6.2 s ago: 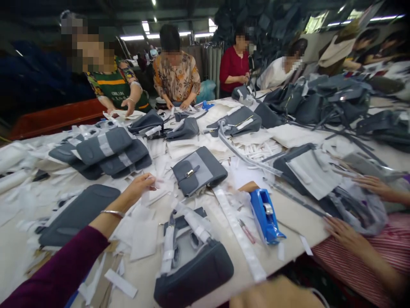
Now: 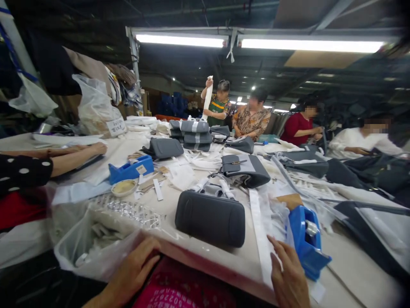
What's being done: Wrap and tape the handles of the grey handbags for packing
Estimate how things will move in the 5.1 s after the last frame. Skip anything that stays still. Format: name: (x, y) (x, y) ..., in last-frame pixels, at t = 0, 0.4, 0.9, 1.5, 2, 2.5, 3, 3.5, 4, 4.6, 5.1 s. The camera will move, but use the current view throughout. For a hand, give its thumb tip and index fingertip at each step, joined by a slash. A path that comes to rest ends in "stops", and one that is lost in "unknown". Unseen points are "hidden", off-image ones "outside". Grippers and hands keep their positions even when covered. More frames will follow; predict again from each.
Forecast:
grey handbag with white-wrapped handles: (210, 214) (212, 217) (215, 222) (210, 216) (210, 218) (205, 218) (201, 218) (202, 219) (204, 223) (208, 229) (206, 213)
left hand: (163, 252)/(165, 249) (190, 198)/(185, 190) (194, 206)/(187, 192) (186, 210)/(189, 202) (193, 205)/(191, 197) unknown
right hand: (270, 254)/(266, 236) (231, 210)/(239, 200) (228, 210)/(237, 194) (198, 210)/(201, 199) (197, 207)/(199, 197) (251, 233)/(246, 225) (241, 237)/(232, 234) (226, 214)/(236, 200) (225, 210)/(237, 198) (225, 211)/(233, 206) (223, 210)/(228, 207)

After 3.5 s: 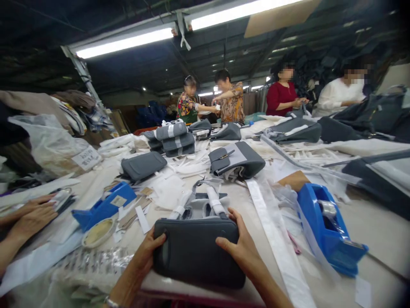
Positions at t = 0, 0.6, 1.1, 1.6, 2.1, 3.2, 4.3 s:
grey handbag with white-wrapped handles: (197, 245) (194, 247) (201, 250) (195, 234) (188, 227) (203, 252) (196, 247)
right hand: (221, 234)/(230, 208) (218, 229)/(230, 205) (221, 227)/(230, 214) (218, 226)/(224, 219) (216, 208)/(216, 194) (181, 204)/(186, 201) (206, 221)/(197, 216)

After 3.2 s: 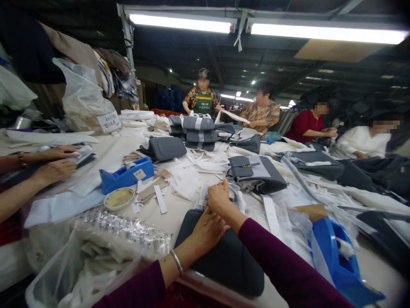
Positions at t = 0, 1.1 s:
right hand: (204, 197)/(209, 195) (231, 221)/(222, 213)

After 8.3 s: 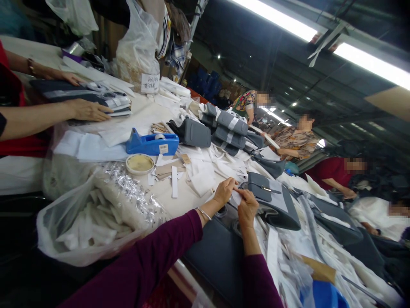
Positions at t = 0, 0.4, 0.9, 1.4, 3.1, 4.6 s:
grey handbag with white-wrapped handles: (218, 257) (218, 257) (218, 257) (218, 257) (218, 252) (231, 259)
translucent wrapping strip: (235, 197) (228, 215) (220, 239) (229, 237) hidden (225, 248)
left hand: (233, 180)/(238, 186) (240, 189)/(240, 198) (238, 206)/(238, 209) (233, 208)/(242, 211) (231, 223)/(230, 222) (212, 265)/(231, 258)
right hand: (242, 196)/(234, 190) (237, 209)/(226, 208) (223, 246)/(212, 245) (232, 253)/(221, 247) unknown

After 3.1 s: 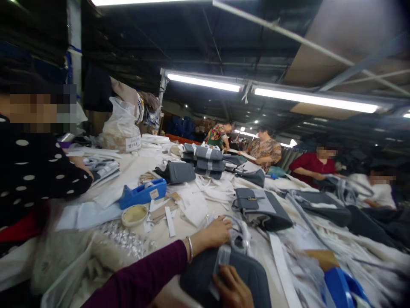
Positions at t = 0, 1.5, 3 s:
left hand: (229, 240)/(228, 240) (219, 287)/(233, 271) (220, 290)/(233, 275)

